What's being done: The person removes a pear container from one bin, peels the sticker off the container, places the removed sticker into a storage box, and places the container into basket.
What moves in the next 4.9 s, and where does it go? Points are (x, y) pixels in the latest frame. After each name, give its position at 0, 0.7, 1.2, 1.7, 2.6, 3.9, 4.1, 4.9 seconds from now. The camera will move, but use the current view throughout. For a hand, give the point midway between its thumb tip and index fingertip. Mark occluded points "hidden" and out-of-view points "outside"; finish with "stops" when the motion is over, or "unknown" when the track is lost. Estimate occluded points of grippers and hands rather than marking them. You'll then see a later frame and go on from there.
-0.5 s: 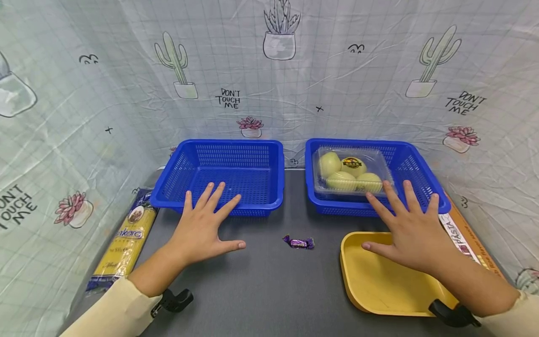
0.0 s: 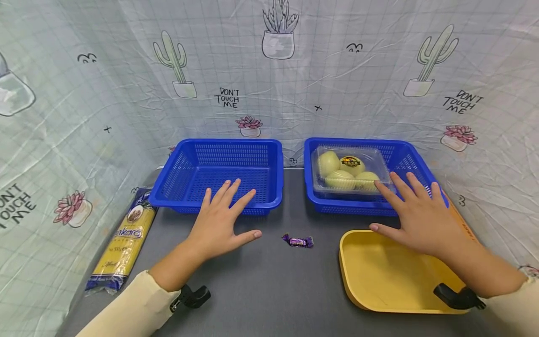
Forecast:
left hand: (257, 212) (289, 198) (302, 188) (321, 186) stops
right hand: (371, 204) (383, 186) (386, 174) (386, 163) (384, 154) (374, 156) (374, 155) (377, 150)

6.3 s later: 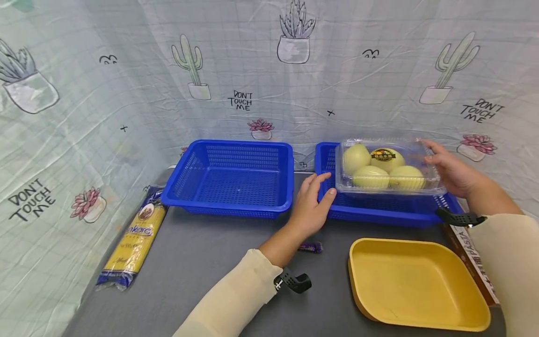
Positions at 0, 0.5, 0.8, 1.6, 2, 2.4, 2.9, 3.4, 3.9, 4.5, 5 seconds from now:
clear plastic container of pears: (387, 168) (388, 177) (384, 182) (327, 216) (304, 221) (270, 234) (231, 248) (216, 257) (212, 257) stops
left hand: (332, 181) (331, 170) (328, 164) (281, 174) (251, 183) (218, 190) (185, 211) (173, 223) (175, 227) (179, 227) (185, 231)
right hand: (419, 146) (424, 154) (418, 161) (369, 191) (346, 198) (313, 207) (275, 221) (256, 234) (252, 236) stops

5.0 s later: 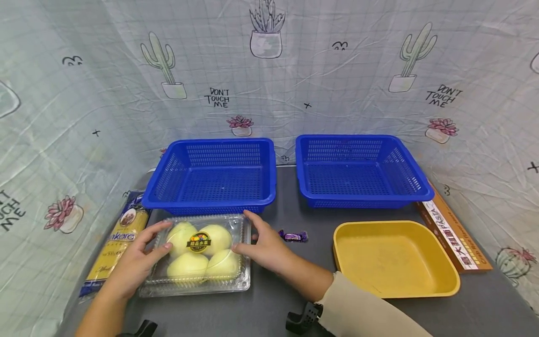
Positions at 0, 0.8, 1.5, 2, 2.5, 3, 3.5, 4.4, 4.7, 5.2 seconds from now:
black and yellow fruit sticker: (199, 242) (199, 242) (199, 242) (199, 242) (199, 242) (193, 250) (195, 248) (195, 249) (193, 251) (187, 279)
right hand: (236, 229) (220, 239) (210, 251) (210, 249) (211, 247) (206, 248) (203, 240) (200, 240) (197, 246) (190, 264)

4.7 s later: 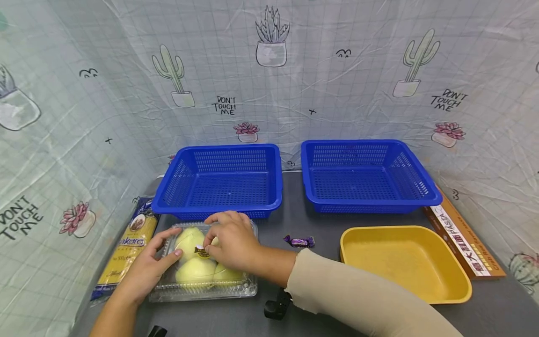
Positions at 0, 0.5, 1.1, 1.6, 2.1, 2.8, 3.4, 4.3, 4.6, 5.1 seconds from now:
black and yellow fruit sticker: (202, 252) (197, 278) (287, 252) (338, 245) (376, 249) (389, 268) (374, 269) stops
left hand: (179, 239) (179, 239) (179, 239) (180, 238) (179, 239) (179, 239) (179, 238) (164, 223) (152, 212) (148, 200)
right hand: (204, 250) (197, 267) (286, 239) (340, 234) (379, 240) (391, 256) (379, 262) (359, 241) (334, 233) (293, 234)

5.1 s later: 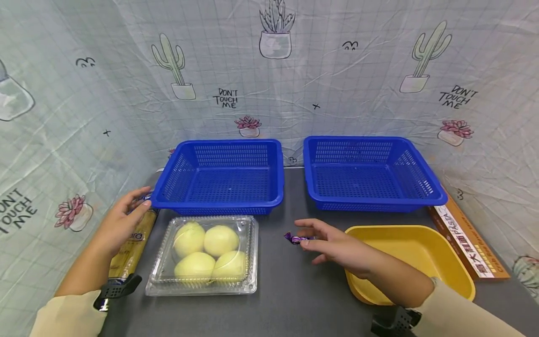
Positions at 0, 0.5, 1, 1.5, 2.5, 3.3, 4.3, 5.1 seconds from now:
clear plastic container of pears: (205, 255) (205, 255) (205, 255) (205, 254) (210, 265) (218, 246) (226, 165) (217, 170)
left hand: (146, 195) (154, 190) (159, 189) stops
right hand: (295, 233) (266, 238) (247, 236) (241, 231) (245, 235) (261, 217) (265, 146) (244, 150)

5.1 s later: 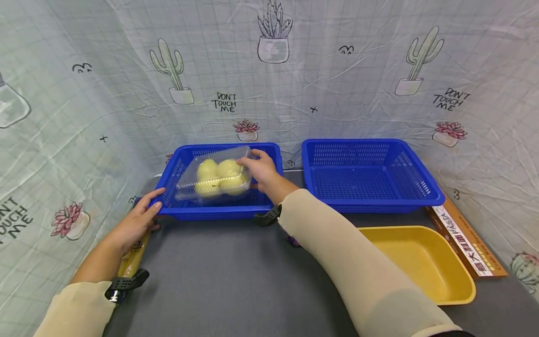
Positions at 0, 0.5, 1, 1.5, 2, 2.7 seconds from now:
right hand: (243, 154) (243, 155) (239, 158) (237, 158) (239, 162) (242, 167)

